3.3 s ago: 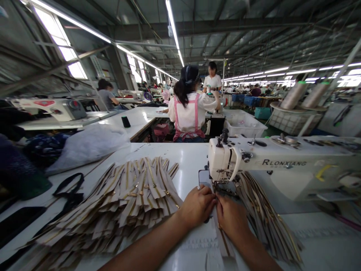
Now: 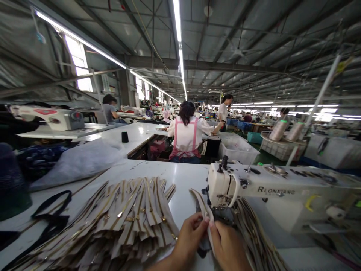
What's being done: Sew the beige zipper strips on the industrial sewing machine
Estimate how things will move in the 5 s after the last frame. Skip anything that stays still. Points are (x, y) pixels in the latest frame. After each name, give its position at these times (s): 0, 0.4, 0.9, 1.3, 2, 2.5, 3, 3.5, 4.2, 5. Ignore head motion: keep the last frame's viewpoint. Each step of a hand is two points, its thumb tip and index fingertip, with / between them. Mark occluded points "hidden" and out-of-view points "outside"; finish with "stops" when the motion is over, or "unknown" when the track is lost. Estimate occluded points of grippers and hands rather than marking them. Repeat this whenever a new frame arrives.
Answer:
beige zipper strip: (208, 220) (208, 228) (206, 242) (212, 239) (212, 243) (213, 227) (213, 224) (213, 226) stops
left hand: (212, 216)/(211, 222) (211, 215)/(211, 225) (200, 211)/(198, 204) (209, 231)/(211, 234) (210, 231)/(214, 232) (211, 215)/(211, 220) (211, 210)/(212, 217) (212, 210)/(213, 215) (213, 216)/(212, 219) (215, 238)/(214, 227)
right hand: (213, 222)/(209, 236) (210, 234)/(206, 246) (216, 254)/(211, 257) (222, 249)/(217, 247) (225, 256)/(216, 248) (222, 235)/(214, 227) (221, 231)/(215, 225) (220, 230)/(215, 223) (221, 234)/(216, 228) (223, 241)/(218, 236)

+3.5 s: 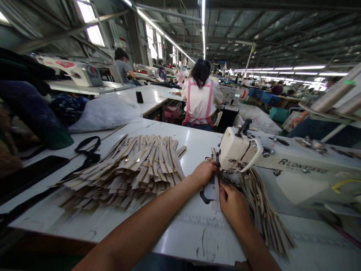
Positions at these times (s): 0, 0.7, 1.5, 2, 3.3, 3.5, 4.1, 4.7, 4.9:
beige zipper strip: (217, 184) (218, 184) (219, 185) (219, 186) (218, 175) (218, 175) (218, 170) (211, 170) (213, 173)
left hand: (218, 172)/(218, 176) (218, 177)/(217, 179) (218, 193)/(218, 185) (220, 195)/(224, 193) (219, 191)/(221, 178) (219, 191)/(220, 176) (218, 189)/(219, 173) (212, 186)/(217, 188) (217, 193)/(215, 197)
right hand: (224, 188)/(220, 183) (224, 191)/(220, 186) (225, 197)/(220, 192) (225, 202)/(224, 204) (224, 193)/(222, 184) (224, 194)/(222, 185) (224, 195)/(222, 186) (231, 193)/(225, 185) (231, 192)/(224, 185)

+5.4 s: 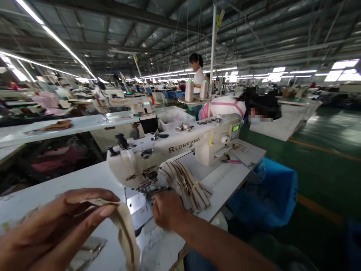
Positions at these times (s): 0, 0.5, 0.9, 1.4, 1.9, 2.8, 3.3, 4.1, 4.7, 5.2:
beige zipper strip: (144, 222) (160, 241) (161, 245) (167, 249) (167, 248) stops
right hand: (154, 205)/(152, 199) (145, 213)/(148, 211) (146, 210)/(147, 208) (148, 209)/(148, 210) (152, 207)/(150, 211) (154, 203)/(152, 206) (153, 205)/(152, 206) (154, 204)/(154, 208) (152, 203)/(151, 204) (153, 204)/(151, 204)

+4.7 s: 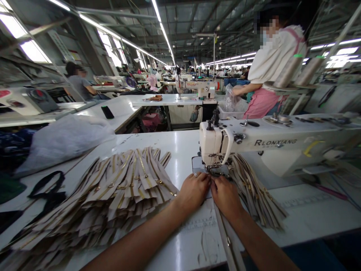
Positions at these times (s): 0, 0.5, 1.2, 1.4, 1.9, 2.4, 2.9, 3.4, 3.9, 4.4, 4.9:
beige zipper strip: (222, 228) (221, 227) (222, 226) (221, 227) (222, 225) (221, 223) (221, 222) (217, 210) (213, 202) (210, 202) (181, 182)
left hand: (209, 184)/(211, 180) (208, 185)/(210, 184) (209, 185)/(211, 183) (208, 185)/(212, 180) (210, 182)/(212, 178) (211, 184)/(213, 181) (211, 185)/(211, 185) (209, 184)/(209, 186) (209, 185)/(211, 186) (207, 185)/(209, 184) (174, 177)/(183, 171)
right hand: (213, 182)/(211, 181) (214, 182)/(210, 181) (213, 182)/(211, 181) (212, 181)/(210, 180) (214, 182)/(211, 181) (220, 198)/(215, 194) (220, 195)/(214, 196) (214, 181)/(209, 181) (214, 182)/(209, 181) (213, 183)/(208, 179) (207, 191)/(202, 186)

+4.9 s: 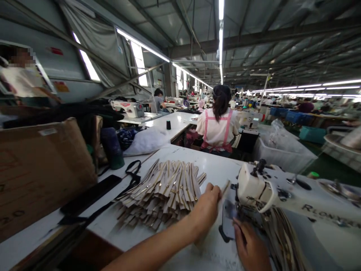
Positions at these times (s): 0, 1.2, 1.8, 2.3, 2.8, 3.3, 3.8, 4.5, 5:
beige zipper strip: hidden (313, 269) (283, 270) (247, 244) (237, 233) (227, 237) (238, 221) (240, 226) (239, 228)
left hand: (213, 201)/(221, 199) (254, 262)/(250, 261) unknown
right hand: (237, 229)/(232, 221) (314, 270)/outside outside (260, 267)/outside (237, 249)/(237, 257) outside (244, 236)/(239, 240) (248, 241)/(242, 233) (248, 244)/(241, 236)

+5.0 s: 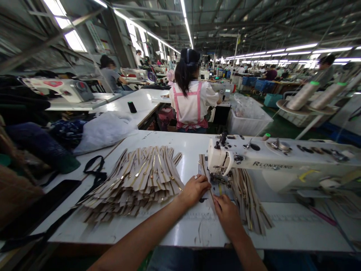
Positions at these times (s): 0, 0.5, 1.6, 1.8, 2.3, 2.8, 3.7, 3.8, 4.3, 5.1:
beige zipper strip: (210, 190) (209, 182) (210, 186) (210, 186) (210, 186) (210, 185) (211, 186) (212, 185) (214, 190) (214, 191)
left hand: (210, 187)/(211, 187) (209, 176)/(211, 177) (210, 177)/(210, 176) (209, 177)/(210, 176) (210, 177)/(209, 179) (210, 176)/(209, 178) (209, 184)/(210, 178) (210, 187)/(213, 182) (212, 190)/(216, 189) (210, 194)/(215, 193)
right hand: (217, 199)/(212, 196) (215, 189)/(212, 185) (216, 190)/(212, 187) (216, 190)/(212, 188) (216, 190)/(212, 187) (216, 189)/(212, 186) (215, 189)/(212, 186) (215, 190)/(212, 187) (217, 198)/(214, 194) (217, 199)/(214, 199)

